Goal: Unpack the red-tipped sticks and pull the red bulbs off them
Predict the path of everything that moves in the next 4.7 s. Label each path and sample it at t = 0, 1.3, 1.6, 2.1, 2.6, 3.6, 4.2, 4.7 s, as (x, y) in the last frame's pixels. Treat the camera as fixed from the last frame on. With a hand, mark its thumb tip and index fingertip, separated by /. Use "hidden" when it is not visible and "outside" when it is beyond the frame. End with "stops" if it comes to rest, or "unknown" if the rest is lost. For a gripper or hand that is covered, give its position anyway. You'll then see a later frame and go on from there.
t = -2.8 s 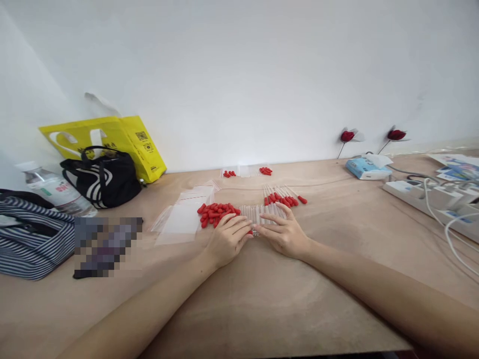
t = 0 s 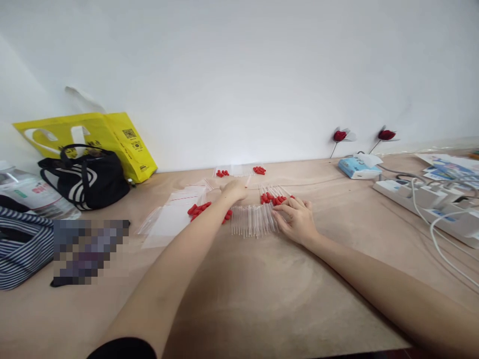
red rubber bulb: hidden (244, 236) (243, 237) (212, 207) (202, 195) hidden hidden hidden
clear dropper tube: hidden (250, 233) (251, 234) (256, 222) (262, 220) hidden hidden hidden
right hand: (275, 212)/(273, 211) (256, 236)/(248, 236) (257, 237)/(249, 237) (263, 225)/(258, 219) (265, 220)/(261, 217) (279, 202)/(281, 202) (279, 200)/(283, 204) (259, 224)/(261, 222)

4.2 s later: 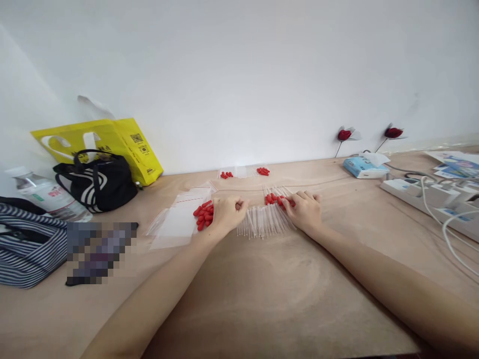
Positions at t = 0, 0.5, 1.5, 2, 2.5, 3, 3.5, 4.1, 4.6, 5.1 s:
red rubber bulb: hidden (256, 211) (249, 237) (238, 233) (193, 208) (192, 219) stops
clear dropper tube: hidden (259, 195) (256, 234) (260, 229) (260, 212) (251, 218) hidden hidden hidden hidden
red rubber bulb: (299, 201) (299, 201) (299, 201) (299, 201) (299, 201) (299, 201) (299, 201) (298, 197) (297, 194) (300, 191)
left hand: (248, 201)/(243, 213) (260, 215)/(260, 221) (245, 237)/(248, 240) (237, 235)/(240, 238) (195, 210)/(194, 200) (193, 210)/(190, 214) (252, 242)/(248, 222) (296, 247)/(306, 240) (282, 233)/(292, 230) (282, 237)/(288, 231)
right hand: (284, 200)/(288, 204) (264, 224)/(266, 223) (265, 234)/(255, 235) (270, 231)/(261, 230) (268, 219)/(263, 216) (254, 214)/(255, 222) (260, 212)/(262, 212) (292, 193)/(296, 193) (292, 196)/(295, 196) (300, 190)/(298, 190)

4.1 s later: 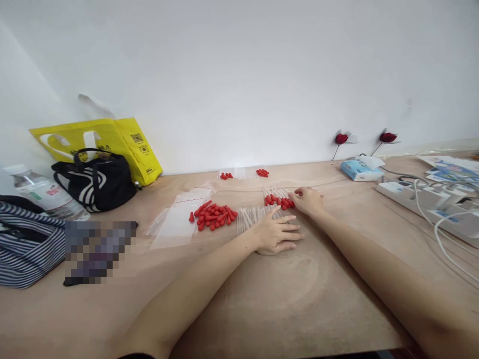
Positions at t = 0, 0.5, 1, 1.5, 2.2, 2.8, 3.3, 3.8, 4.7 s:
red rubber bulb: (297, 198) (296, 196) (299, 192) (288, 208) (265, 240) (285, 213) (281, 213) (282, 210) hidden
clear dropper tube: (290, 193) (289, 193) (292, 195) (255, 231) (254, 240) (237, 213) (243, 214) hidden hidden
left hand: (295, 247)/(305, 240) (282, 233)/(291, 230) (282, 237)/(288, 232) (246, 239)/(250, 229) (248, 237)/(247, 242) (231, 214)/(237, 214) (239, 209)/(240, 213) (243, 208)/(243, 209) (275, 231)/(273, 215)
right hand: (291, 195)/(295, 195) (291, 197)/(293, 197) (299, 192)/(297, 191) (270, 230)/(262, 229) (261, 244)/(266, 242) (282, 216)/(279, 215) (285, 215)/(283, 216) (292, 200)/(293, 201) (285, 200)/(284, 199)

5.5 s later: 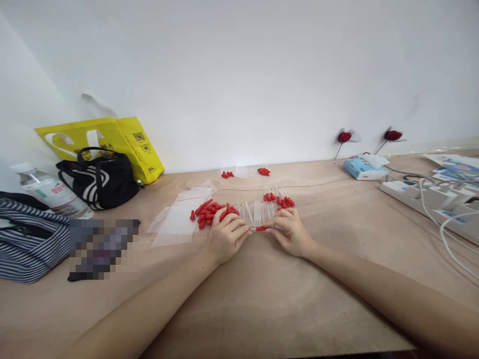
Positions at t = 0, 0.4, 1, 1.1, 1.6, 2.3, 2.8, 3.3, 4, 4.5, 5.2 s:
red rubber bulb: (262, 228) (260, 230) (263, 234) (268, 229) (285, 214) (283, 214) (283, 214) hidden hidden hidden hidden
clear dropper tube: (252, 229) (252, 231) (254, 233) (252, 230) (241, 205) (245, 210) hidden hidden hidden hidden hidden
red rubber bulb: hidden hidden hidden hidden hidden hidden (273, 196) (273, 220) (262, 232) (263, 234) (286, 215)
clear dropper tube: hidden hidden hidden hidden hidden hidden (268, 190) (260, 216) (254, 230) (255, 232) (238, 211)
left hand: (249, 231)/(252, 228) (250, 231)/(251, 232) (247, 232)/(253, 233) (244, 230)/(248, 231) (241, 208)/(241, 202) (244, 208)/(244, 203) (253, 225)/(255, 215) (249, 227)/(251, 212) (255, 232)/(259, 231) (255, 234)/(260, 236) (238, 210)/(240, 214)
right hand: (268, 229)/(263, 228) (262, 231)/(260, 230) (270, 232)/(267, 237) (275, 229)/(270, 232) (284, 215)/(283, 213) (272, 193)/(279, 197) (274, 193)/(278, 197) (278, 222)/(281, 222) (264, 233)/(263, 229) (269, 234)/(268, 236) (288, 216)/(286, 214)

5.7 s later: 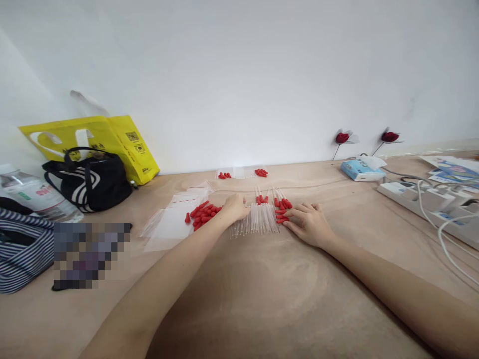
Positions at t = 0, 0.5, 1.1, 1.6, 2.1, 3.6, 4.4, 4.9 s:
red rubber bulb: (257, 200) (257, 200) (251, 189) (250, 235) (250, 239) (184, 211) hidden hidden
clear dropper tube: hidden hidden (252, 181) (261, 233) (257, 237) (270, 215) (257, 217) hidden
left hand: (248, 211)/(247, 208) (257, 199)/(250, 202) (253, 193)/(250, 198) (245, 238)/(246, 239) (248, 238)/(251, 238) (188, 215)/(186, 207) (214, 223)/(214, 222) (216, 225)/(217, 223)
right hand: (286, 221)/(286, 219) (284, 221)/(284, 219) (283, 220)/(283, 218) (267, 238)/(262, 227) (261, 238)/(257, 236) (276, 217)/(274, 219) (252, 227)/(258, 221) (269, 193)/(271, 198)

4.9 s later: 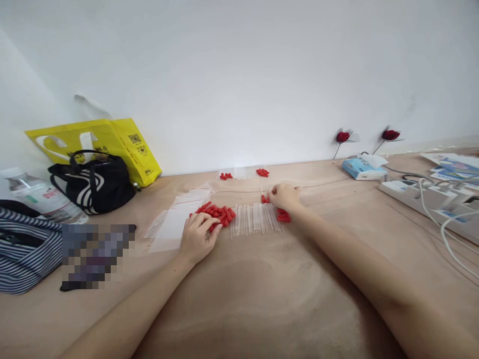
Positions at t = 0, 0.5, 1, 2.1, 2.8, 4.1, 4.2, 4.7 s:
red rubber bulb: (268, 199) (269, 215) (271, 233) (284, 231) (291, 211) hidden hidden hidden
clear dropper tube: hidden (263, 188) (258, 235) (248, 233) hidden hidden hidden hidden
clear dropper with red bulb: (263, 196) (263, 196) (263, 196) (263, 196) (263, 196) (259, 188) (259, 187) (250, 230)
left hand: (220, 225)/(220, 223) (219, 228)/(221, 228) (249, 236)/(253, 227) (243, 235)/(247, 237) unknown
right hand: (271, 193)/(273, 198) (267, 189)/(271, 190) (272, 234)/(270, 236) (280, 233)/(283, 233) (294, 216)/(289, 213) (288, 220)/(292, 219) (288, 219)/(292, 217) (261, 233)/(256, 226)

